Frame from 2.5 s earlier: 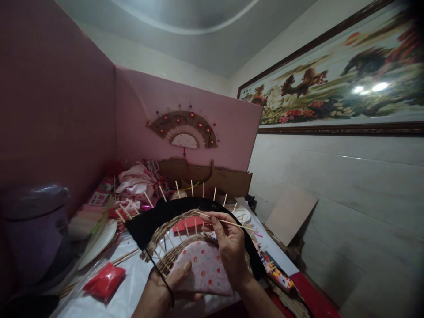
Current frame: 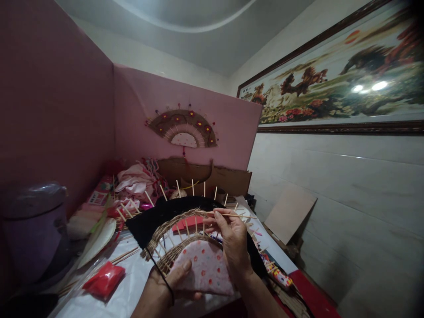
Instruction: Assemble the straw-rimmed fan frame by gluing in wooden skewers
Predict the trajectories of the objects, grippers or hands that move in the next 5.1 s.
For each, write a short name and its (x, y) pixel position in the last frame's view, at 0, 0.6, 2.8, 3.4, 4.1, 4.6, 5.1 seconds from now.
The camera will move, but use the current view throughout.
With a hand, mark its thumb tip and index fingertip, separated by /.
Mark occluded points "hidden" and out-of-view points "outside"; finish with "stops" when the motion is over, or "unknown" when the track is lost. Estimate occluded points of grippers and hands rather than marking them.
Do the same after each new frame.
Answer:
straw-rimmed fan frame with black band: (193, 237) (195, 236) (186, 224) (177, 220) (181, 227) (179, 227) (168, 218)
wooden skewer: (229, 215) (242, 214) hidden (270, 223) (255, 221) (246, 231) (249, 209)
left hand: (193, 255)/(188, 242) (191, 254)/(189, 243) (180, 247)/(177, 232) (169, 245)/(167, 232) (175, 246)/(174, 234) (175, 246)/(172, 234) (169, 239)/(165, 228)
right hand: (215, 210)/(216, 211) (232, 209)/(231, 208) (389, 289)/(377, 238) (261, 212)/(244, 208) (250, 214)/(235, 217) (235, 223)/(228, 220) (246, 206)/(238, 213)

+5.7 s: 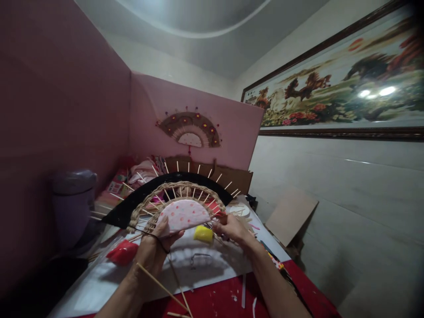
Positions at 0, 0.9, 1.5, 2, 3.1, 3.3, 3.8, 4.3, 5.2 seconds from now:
straw-rimmed fan frame with black band: (179, 199) (178, 197) (178, 197) (177, 196) (182, 200) (182, 199) (198, 200) (217, 193) (215, 196)
long wooden skewer: (161, 285) (160, 285) (160, 286) (158, 285) (158, 283) (155, 280) (156, 272) (178, 276) (178, 275)
thin wooden skewer: (180, 287) (178, 285) (174, 282) (173, 278) (179, 279) (182, 280) (177, 262) (174, 247) (170, 244)
left hand: (172, 219)/(171, 207) (167, 217)/(168, 206) (167, 217)/(168, 207) (166, 217)/(166, 206) (170, 219)/(170, 208) (172, 220)/(171, 210) (186, 223)/(185, 216) (165, 219)/(170, 218) (162, 202)/(159, 201)
right hand: (214, 223)/(216, 230) (231, 201)/(230, 201) (228, 199)/(226, 200) (230, 193)/(231, 193) (214, 211)/(217, 214) (204, 229)/(203, 221) (206, 215)/(205, 216) (220, 208)/(222, 210) (221, 211)/(221, 207)

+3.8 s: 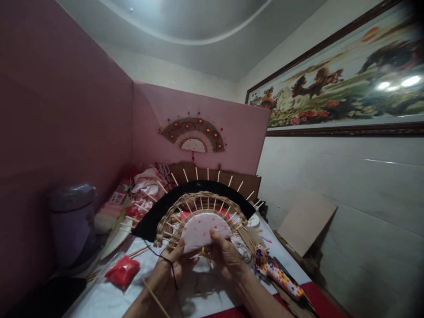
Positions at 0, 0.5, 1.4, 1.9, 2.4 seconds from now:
straw-rimmed fan frame with black band: (202, 212) (223, 202) (220, 206) (226, 204) (231, 201)
long wooden skewer: (156, 299) (181, 303) stops
thin wooden skewer: (176, 295) (173, 275) (167, 278) (177, 297) (177, 297)
left hand: (190, 239)/(189, 229) (167, 233)/(173, 232) (163, 216)/(161, 213) (158, 228)/(156, 233) (137, 232)/(139, 234)
right hand: (211, 229)/(210, 230) (227, 219)/(229, 221) (228, 223)/(227, 218) (230, 222)/(233, 219) (235, 217)/(236, 216)

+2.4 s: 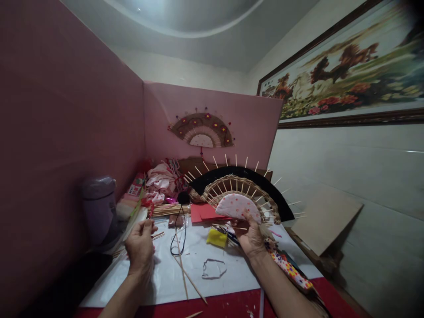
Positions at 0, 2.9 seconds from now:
straw-rimmed fan frame with black band: (238, 194) (248, 193)
long wooden skewer: (190, 279) (127, 185)
thin wooden skewer: (182, 265) (153, 248)
left hand: (151, 219)/(153, 221) (137, 178)/(130, 179)

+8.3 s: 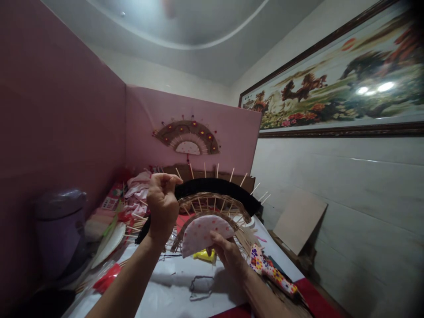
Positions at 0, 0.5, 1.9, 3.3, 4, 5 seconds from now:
left hand: (176, 180)/(178, 182) (187, 189)/(188, 192) (180, 179)/(179, 182) (187, 192)/(188, 195) (184, 188)/(186, 187) (201, 193)/(206, 193)

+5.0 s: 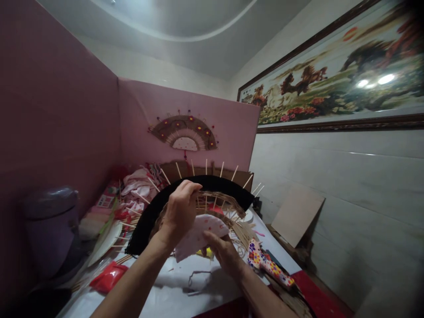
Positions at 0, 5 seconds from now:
left hand: (196, 190)/(202, 189) (239, 241)/(248, 240)

